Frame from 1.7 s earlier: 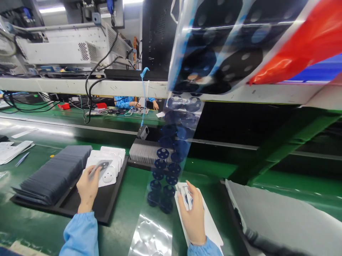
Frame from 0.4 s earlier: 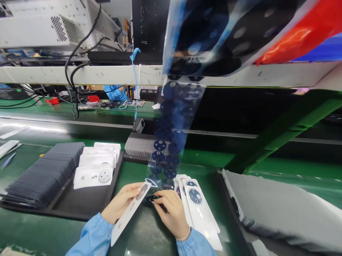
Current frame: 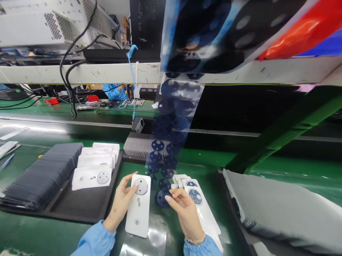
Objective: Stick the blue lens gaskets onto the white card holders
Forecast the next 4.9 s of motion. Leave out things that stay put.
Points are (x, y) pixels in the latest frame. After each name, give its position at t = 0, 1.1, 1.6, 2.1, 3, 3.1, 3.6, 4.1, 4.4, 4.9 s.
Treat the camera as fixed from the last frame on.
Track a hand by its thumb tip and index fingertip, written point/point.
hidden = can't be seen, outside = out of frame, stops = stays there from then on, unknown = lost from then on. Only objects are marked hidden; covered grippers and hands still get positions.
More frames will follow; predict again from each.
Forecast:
white card holder: (138, 206) (155, 216) (154, 216) (153, 217) (154, 219) (154, 219) (155, 216) (159, 226) (160, 230) (155, 221)
blue lens gasket: (164, 198) (155, 199) (154, 200) (154, 200) (154, 201) (154, 200) (154, 200) (155, 206) (156, 208) (152, 201)
left hand: (139, 184)/(137, 176) (150, 198)/(150, 186) (150, 198)/(151, 186) (150, 198)/(150, 186) (151, 199)/(151, 186) (152, 199)/(151, 187) (153, 202)/(147, 189) (157, 214)/(154, 195) (159, 216)/(156, 197) (148, 196)/(150, 190)
right hand: (167, 196)/(174, 199) (157, 198)/(159, 197) (157, 197)/(159, 197) (157, 198)/(158, 197) (157, 197)/(157, 198) (157, 198)/(157, 198) (154, 200)/(160, 189) (153, 200)/(157, 199) (158, 196)/(159, 201) (153, 204)/(155, 186)

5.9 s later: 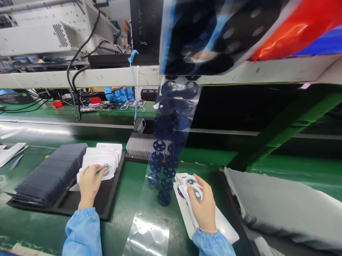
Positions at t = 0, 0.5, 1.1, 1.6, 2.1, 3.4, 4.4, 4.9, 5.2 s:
white card holder: (94, 171) (128, 204) (138, 211) (144, 197) (157, 212) stops
blue lens gasket: (164, 198) (164, 198) (163, 193) (164, 193) (158, 197) (158, 199) (157, 199) (154, 196) (154, 198)
left hand: (105, 169)/(101, 166) (133, 179)/(133, 178) (148, 188)/(150, 187) (141, 182)/(139, 172) (153, 196)/(155, 186) (154, 198)/(156, 185) (155, 198)/(157, 188) (152, 194)/(152, 189) (152, 195)/(148, 194)
right hand: (189, 185)/(193, 176) (166, 203)/(167, 185) (170, 196)/(160, 194) (165, 195)/(170, 189) (159, 194)/(161, 194) (159, 195)/(160, 196) (158, 195)/(159, 196) (157, 199)/(160, 187) (156, 199)/(158, 189)

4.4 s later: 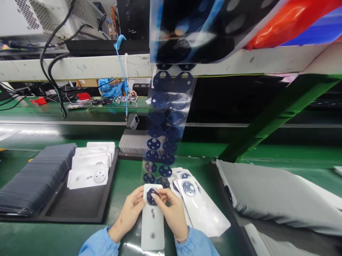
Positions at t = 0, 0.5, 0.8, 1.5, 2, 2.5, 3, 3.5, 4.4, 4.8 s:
white card holder: (153, 216) (152, 212) (153, 213) (157, 224) (154, 222) (156, 224) (158, 221) (156, 207) (196, 203) (197, 204)
blue lens gasket: (153, 197) (150, 194) (150, 196) (155, 204) (153, 203) (154, 206) (154, 202) (150, 187) (184, 185) (183, 185)
left hand: (150, 198)/(152, 186) (147, 194)/(147, 188) (147, 194)/(143, 194) (150, 199)/(152, 197) (151, 198)/(150, 193) (152, 202)/(151, 201) (153, 202)/(150, 193) (136, 186)/(133, 179) (99, 177)/(96, 167) (98, 172)/(98, 170)
right hand: (153, 194)/(155, 194) (153, 198)/(155, 185) (151, 198)/(153, 188) (152, 196)/(150, 199) (157, 194)/(150, 194) (152, 197)/(150, 201) (157, 193)/(151, 194) (157, 197)/(156, 185) (189, 186)/(194, 178) (187, 184)/(190, 177)

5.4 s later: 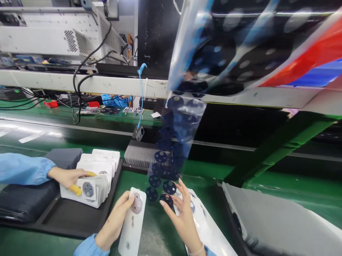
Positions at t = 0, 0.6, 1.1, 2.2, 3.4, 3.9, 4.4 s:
white card holder: (133, 222) (146, 236) (148, 234) (154, 242) (151, 240) (152, 239) (139, 237)
blue lens gasket: (166, 201) (157, 201) (157, 202) (161, 200) (160, 207) (161, 207) (155, 214)
clear film strip of blue gaskets: (169, 156) (173, 155) (174, 155) (179, 151) (179, 153) (181, 152) (178, 151)
left hand: (136, 194)/(137, 199) (152, 217)/(155, 218) (155, 215)/(157, 216) (159, 229)/(162, 219) (156, 234)/(162, 223) (157, 232)/(163, 224) (147, 209)/(150, 195)
right hand: (166, 200)/(179, 182) (161, 203)/(158, 197) (160, 204)/(158, 188) (169, 207)/(163, 198) (169, 211)/(164, 210) (167, 209)/(164, 201) (162, 215)/(162, 218)

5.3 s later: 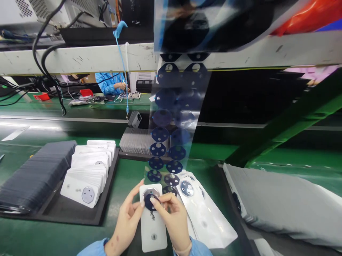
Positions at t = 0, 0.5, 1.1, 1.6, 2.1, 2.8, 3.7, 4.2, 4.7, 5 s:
white card holder: (153, 217) (154, 220) (154, 220) (155, 220) (155, 218) (155, 223) (199, 202) (203, 216) stops
white card holder: (80, 189) (80, 189) (80, 189) (80, 189) (80, 189) (80, 189) (77, 192) (72, 186) (72, 186) (68, 185)
blue lens gasket: (152, 201) (153, 201) (153, 200) (152, 201) (149, 200) (150, 203) (202, 186) (190, 197) stops
left hand: (144, 201)/(142, 183) (145, 203)/(145, 185) (147, 203)/(146, 183) (145, 203)/(147, 187) (146, 202)/(144, 196) (149, 205)/(147, 196) (88, 199)/(92, 176) (89, 178)/(83, 171) (85, 175)/(83, 167) (68, 177)/(66, 174)
right hand: (153, 199)/(159, 205) (154, 197)/(159, 205) (154, 197)/(159, 205) (153, 200)/(157, 208) (153, 200)/(162, 187) (157, 198)/(154, 183) (203, 179)/(201, 171) (185, 188)/(194, 171) (168, 200)/(171, 176) (168, 200)/(167, 180)

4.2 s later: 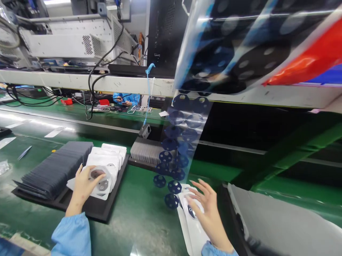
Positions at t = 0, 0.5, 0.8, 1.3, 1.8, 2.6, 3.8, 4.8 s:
white card holder: (89, 179) (90, 178) (88, 177) (140, 218) (147, 221) (148, 200) (155, 214) (155, 216)
blue lens gasket: (172, 201) (172, 201) (172, 201) (170, 199) (169, 200) (164, 205) (155, 200) (154, 201)
left hand: (104, 174)/(98, 168) (102, 171)/(100, 164) (90, 169)/(87, 167) (145, 190)/(147, 190) (155, 201)/(154, 203) (142, 189)/(141, 183) (148, 197)/(149, 188) (149, 199)/(148, 191)
right hand: (190, 196)/(199, 182) (173, 206)/(177, 184) (173, 205)/(173, 187) (170, 202)/(169, 192) (173, 201)/(170, 199) (169, 204)/(174, 194) (158, 202)/(161, 206) (157, 204)/(159, 207)

